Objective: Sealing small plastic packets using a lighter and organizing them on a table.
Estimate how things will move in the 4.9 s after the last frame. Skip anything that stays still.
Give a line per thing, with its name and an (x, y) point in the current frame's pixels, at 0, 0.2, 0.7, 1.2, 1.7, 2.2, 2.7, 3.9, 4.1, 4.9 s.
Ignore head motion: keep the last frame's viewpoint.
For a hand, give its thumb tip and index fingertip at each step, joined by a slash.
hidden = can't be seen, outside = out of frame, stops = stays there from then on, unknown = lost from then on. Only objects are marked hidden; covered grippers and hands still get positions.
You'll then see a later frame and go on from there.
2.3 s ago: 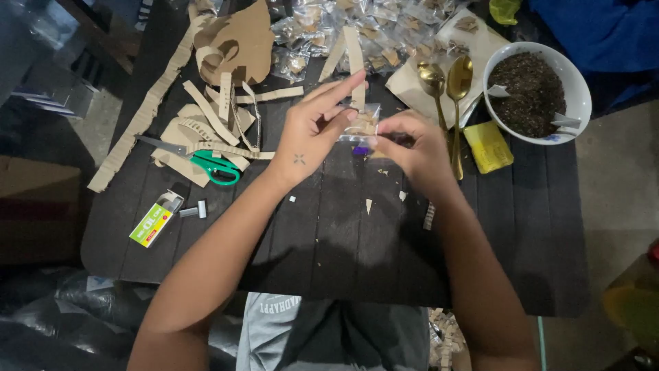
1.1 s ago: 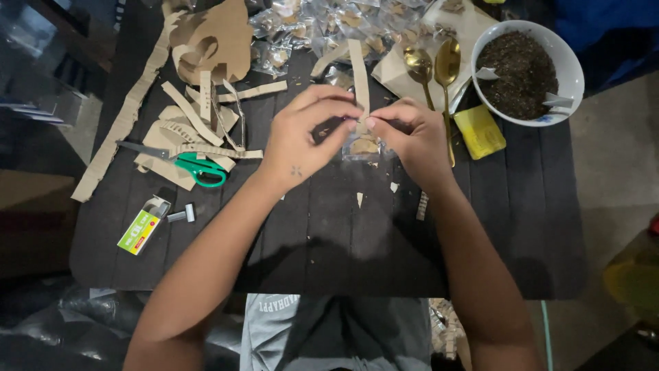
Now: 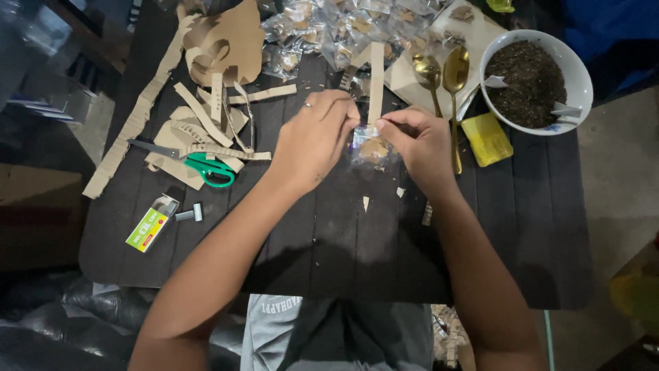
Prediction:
cardboard strip with plastic packets: (373, 118) (372, 119) (369, 123) (369, 121) (368, 117) (377, 120) (378, 123) (360, 111) (360, 112) (393, 109)
purple stapler: hidden hidden hidden hidden hidden hidden hidden (396, 119) (402, 121) (388, 146)
left hand: (357, 116)/(347, 121) (361, 124)/(355, 123) (363, 131)/(356, 126) (315, 113)/(340, 72) (355, 126)/(373, 97) (374, 145)/(386, 100) (375, 141)/(392, 105) (353, 121)/(372, 86) (353, 119)/(374, 88) (371, 143)/(398, 121)
right hand: (375, 125)/(379, 120) (375, 126)/(379, 119) (371, 130)/(375, 123) (374, 127)/(374, 123) (381, 118)/(387, 93) (372, 124)/(388, 110) (371, 131)/(387, 118) (386, 139)/(392, 114) (396, 145)/(395, 117) (354, 166)/(392, 144)

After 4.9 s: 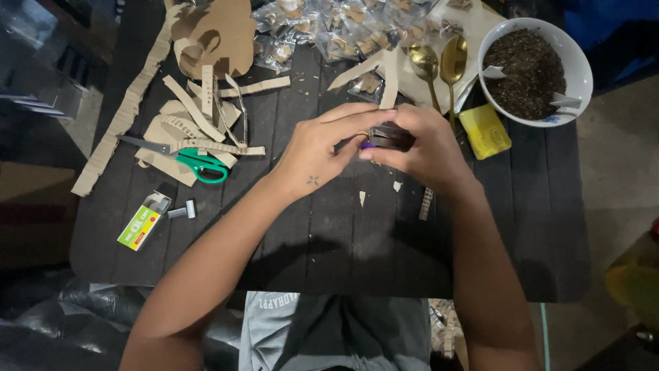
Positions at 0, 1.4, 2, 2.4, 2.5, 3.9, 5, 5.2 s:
cardboard strip with plastic packets: (387, 101) (384, 98) (299, 59) (324, 83) (329, 88) (376, 129) stops
purple stapler: (383, 139) (387, 131) (370, 131) (371, 141) (371, 141) hidden hidden hidden
small clear plastic packet: (366, 86) (366, 86) (366, 86) (374, 104) (372, 106) (381, 124) (369, 126) (371, 127)
left hand: (365, 136)/(392, 114) (355, 137)/(386, 115) (294, 76)/(285, 41) (316, 92)/(319, 52) (318, 93)/(326, 57) (362, 135)/(386, 95) (372, 137)/(390, 105) (367, 134)/(385, 105)
right hand: (348, 160)/(387, 138) (361, 143)/(378, 130) (353, 139)/(359, 105) (381, 112)/(381, 106) (380, 114)/(378, 108) (380, 110)/(390, 103) (371, 118)/(394, 107) (387, 116)/(397, 106)

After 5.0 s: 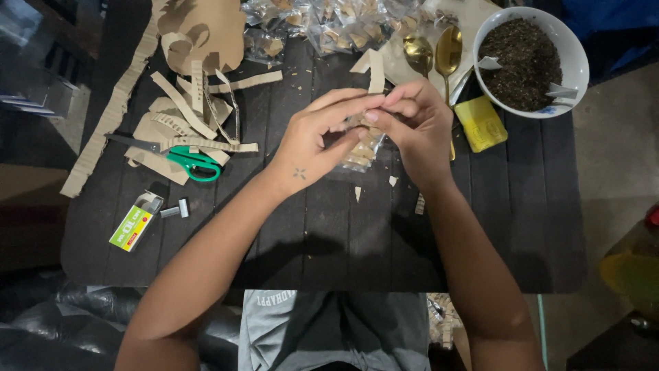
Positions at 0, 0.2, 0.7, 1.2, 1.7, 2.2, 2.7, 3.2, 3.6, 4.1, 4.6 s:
cardboard strip with plastic packets: (369, 129) (368, 126) (361, 121) (361, 117) (364, 140) (364, 131) (371, 140) (368, 152) (367, 135) (274, 43) (306, 74)
purple stapler: hidden hidden (387, 135) (399, 109) (396, 131) (398, 126) (394, 132) (392, 130) (387, 122) (360, 129) (360, 127)
left hand: (365, 131)/(383, 98) (360, 129)/(378, 99) (356, 120)/(372, 91) (352, 119)/(371, 87) (363, 132)/(388, 102) (360, 126)/(380, 96) (367, 136)/(390, 107) (366, 137)/(392, 108) (360, 131)/(386, 106) (277, 66)/(260, 17) (293, 81)/(302, 43)
right hand: (365, 112)/(388, 100) (381, 110)/(391, 99) (365, 154)/(383, 128) (386, 129)/(379, 99) (364, 149)/(376, 123) (369, 149)/(378, 112) (370, 150)/(383, 121) (368, 144)/(381, 122) (360, 138)/(371, 114) (344, 148)/(357, 108) (345, 74)/(341, 46)

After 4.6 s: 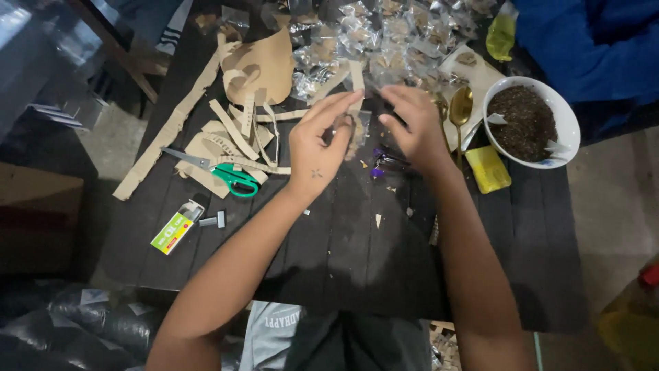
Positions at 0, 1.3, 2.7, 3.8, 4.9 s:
cardboard strip with plastic packets: (357, 113) (360, 125) (387, 162) (393, 163) (388, 156)
purple stapler: (387, 162) (387, 162) hidden hidden (400, 172)
left hand: (345, 118)/(360, 90) (349, 113)/(347, 71) (383, 153)/(398, 113) (400, 159)/(410, 125) (390, 145)/(402, 116)
right hand: (380, 117)/(379, 94) (370, 175)/(379, 145) (416, 135)/(413, 125) (399, 144)/(416, 125) (373, 188)/(395, 165)

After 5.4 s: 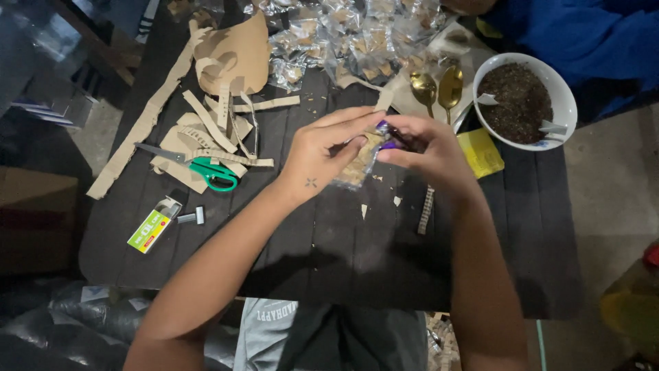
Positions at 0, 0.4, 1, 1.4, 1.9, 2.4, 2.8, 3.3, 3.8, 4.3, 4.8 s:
cardboard strip with plastic packets: (362, 155) (362, 170) (356, 153) (315, 98) (316, 94) (345, 112) (364, 138) (372, 150) (372, 156) stops
purple stapler: (396, 138) (391, 147) (387, 136) (365, 141) (366, 145) (366, 145) hidden hidden hidden hidden hidden
small clear plastic packet: hidden hidden hidden hidden (338, 71) (381, 107) (372, 128) (366, 131) (372, 137) stops
left hand: (364, 137)/(381, 110) (372, 145)/(392, 124) (360, 137)/(378, 127) (300, 90)/(303, 57) (299, 87)/(300, 52) (346, 111)/(347, 77) (364, 132)/(378, 94) (374, 141)/(386, 105) (369, 133)/(385, 110) (370, 136)/(385, 110) (372, 137)/(386, 111)
right hand: (370, 164)/(378, 121) (360, 167)/(382, 144) (360, 156)/(370, 121) (342, 154)/(356, 114) (341, 112)/(338, 80) (389, 111)/(393, 101) (373, 127)/(377, 117) (376, 125)/(390, 107) (371, 128)/(380, 126) (373, 127)/(377, 127) (371, 125)/(374, 126)

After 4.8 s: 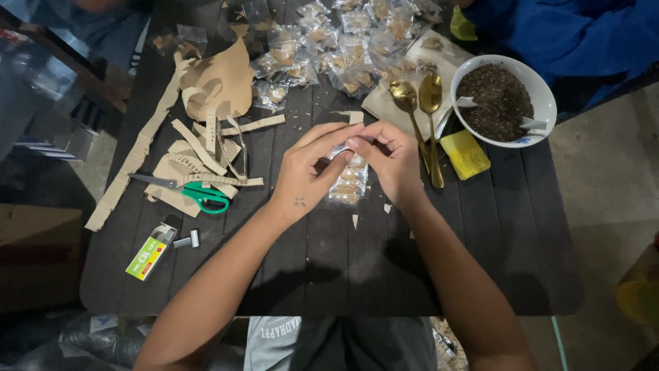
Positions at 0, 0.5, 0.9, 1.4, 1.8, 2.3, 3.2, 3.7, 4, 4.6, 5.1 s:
cardboard strip with plastic packets: (350, 172) (349, 167) (348, 165) (337, 158) (341, 169) (341, 176) (350, 184) (325, 136) (318, 134) stops
purple stapler: hidden hidden hidden (367, 153) (379, 144) (380, 150) (379, 158) (363, 157) (362, 161) stops
left hand: (350, 151)/(359, 126) (348, 149)/(355, 124) (347, 149)/(355, 123) (335, 142)/(342, 116) (344, 149)/(354, 124) (348, 153)/(360, 130) (355, 165)/(375, 142) (309, 132)/(307, 88) (297, 130)/(287, 76) (292, 120)/(287, 79) (295, 119)/(288, 78)
right hand: (348, 139)/(352, 139) (357, 139)/(354, 138) (366, 130)/(357, 131) (353, 164)/(356, 136) (364, 157)/(361, 129) (355, 162)/(359, 136) (354, 167)/(375, 159) (348, 172)/(356, 139) (343, 190)/(341, 139) (338, 173)/(331, 162) (334, 179)/(333, 140)

